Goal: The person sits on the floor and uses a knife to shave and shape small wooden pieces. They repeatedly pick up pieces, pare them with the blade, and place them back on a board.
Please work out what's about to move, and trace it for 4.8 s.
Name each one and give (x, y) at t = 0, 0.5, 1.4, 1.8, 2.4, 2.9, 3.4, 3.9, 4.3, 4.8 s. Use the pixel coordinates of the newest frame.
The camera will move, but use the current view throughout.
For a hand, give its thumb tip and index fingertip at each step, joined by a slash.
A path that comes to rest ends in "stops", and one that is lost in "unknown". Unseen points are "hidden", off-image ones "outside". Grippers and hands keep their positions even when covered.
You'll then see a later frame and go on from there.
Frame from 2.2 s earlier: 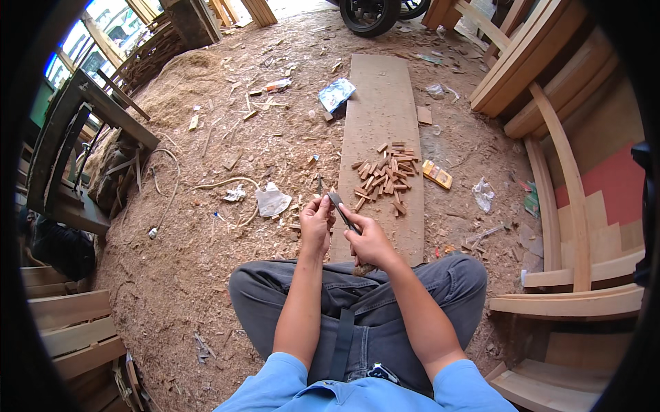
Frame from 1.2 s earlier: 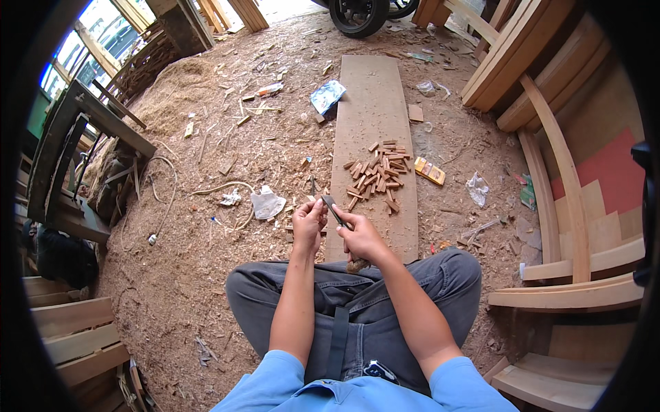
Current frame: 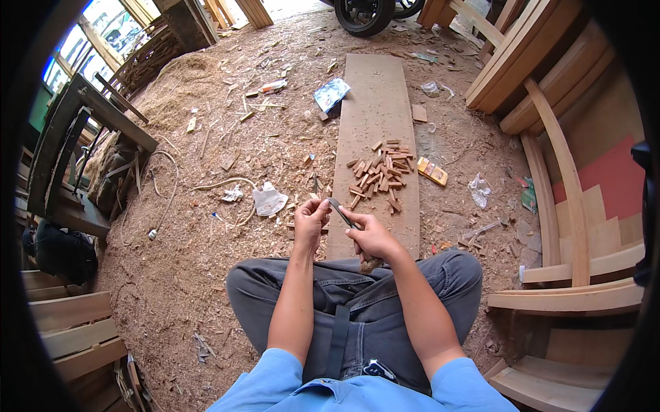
wooden-handled chisel-like knife: (353, 226) (347, 220) (341, 217) (342, 221) (375, 196) (344, 218) (348, 223) (354, 206) (357, 206) (343, 217)
small wooden peg: (326, 203) (324, 199) (319, 198) (318, 198) (348, 203) (324, 195) stops
left hand: (325, 199)/(326, 201) (328, 199)/(329, 201) (314, 193)/(320, 193) (317, 195)/(321, 195) (346, 205)/(344, 205) (324, 197)/(323, 198) (330, 202)/(329, 201) (319, 195)/(319, 195) (318, 192)/(325, 192) (318, 194)/(327, 193)
right hand: (347, 233)/(340, 209) (344, 222)/(341, 199) (337, 227)/(333, 200) (341, 233)/(332, 203) (364, 203)/(370, 180) (339, 226)/(337, 200) (346, 227)/(343, 204) (347, 214)/(350, 189) (347, 215)/(352, 188) (338, 227)/(336, 199)

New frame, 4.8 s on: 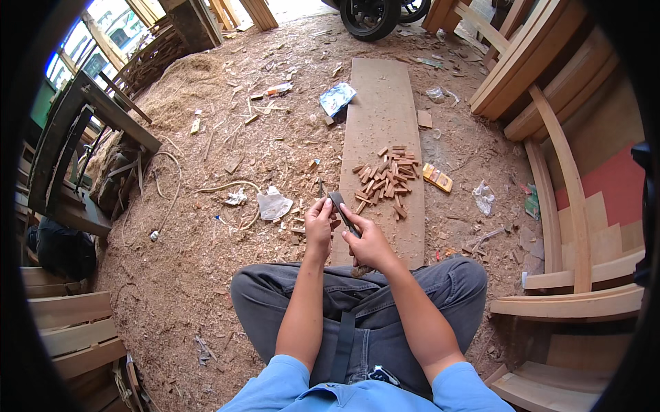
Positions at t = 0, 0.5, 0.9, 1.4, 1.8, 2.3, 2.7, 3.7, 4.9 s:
wooden-handled chisel-like knife: (350, 224) (351, 227) (362, 214) (350, 224) (352, 228) (356, 223) (353, 228) (354, 231) (356, 233)
small wooden peg: (330, 202) (330, 201) (349, 204) (331, 203) (333, 203) (341, 206) (334, 203) (337, 207) (337, 210)
left hand: (324, 200)/(333, 199) (328, 203)/(331, 200) (347, 208)/(347, 206) (332, 204)/(337, 205) (334, 207)/(334, 202) (340, 211)/(339, 207) stops
right hand: (345, 234)/(342, 205) (346, 235)/(343, 214) (357, 217)/(359, 198) (343, 229)/(344, 206) (347, 232)/(346, 210) (350, 226)/(351, 207) (347, 231)/(347, 212) (350, 234)/(348, 215) (352, 236)/(349, 217)

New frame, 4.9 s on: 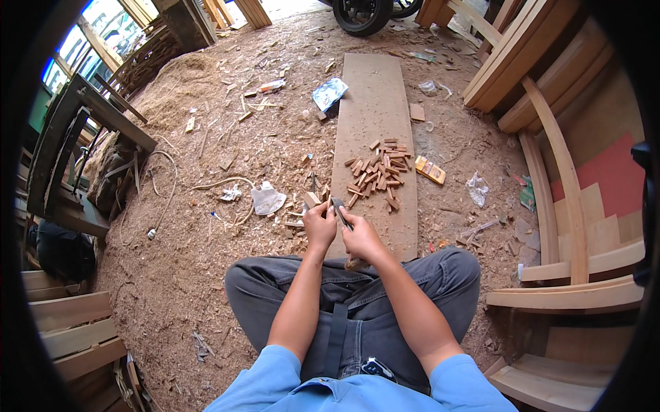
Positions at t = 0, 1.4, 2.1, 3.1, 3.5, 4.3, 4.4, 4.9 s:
wooden-handled chisel-like knife: (349, 226) (372, 201) (349, 214) (343, 224) stops
small wooden peg: (330, 203) (356, 203) (324, 188) (320, 200) stops
left hand: (330, 206)/(330, 201) (352, 209)/(352, 204) (325, 192)/(332, 192) (315, 195)/(325, 205) stops
right hand: (344, 228)/(342, 209) (365, 207)/(368, 189) (339, 225)/(341, 196) (334, 229)/(332, 206) stops

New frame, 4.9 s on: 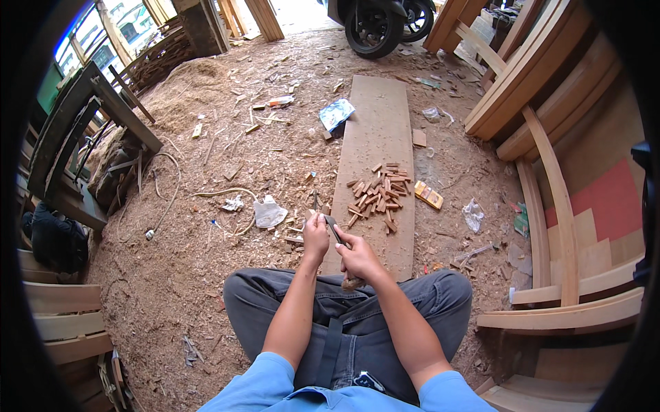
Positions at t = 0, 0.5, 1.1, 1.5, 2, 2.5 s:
wooden-handled chisel-like knife: (341, 242) (343, 240) (344, 240) (383, 205) (338, 233) (342, 237)
small wooden peg: (321, 216) (322, 216) (324, 217) (350, 225) (319, 213) (322, 214)
left hand: (319, 215)/(326, 221) (321, 214)/(329, 218) (323, 215)/(330, 220) (344, 228)/(345, 236) (315, 212)/(324, 216) (321, 211)/(330, 216)
right hand: (336, 245)/(335, 227) (337, 242)/(336, 224) (338, 243)/(337, 225) (373, 212)/(382, 197) (333, 238)/(332, 216) (337, 241)/(336, 220)

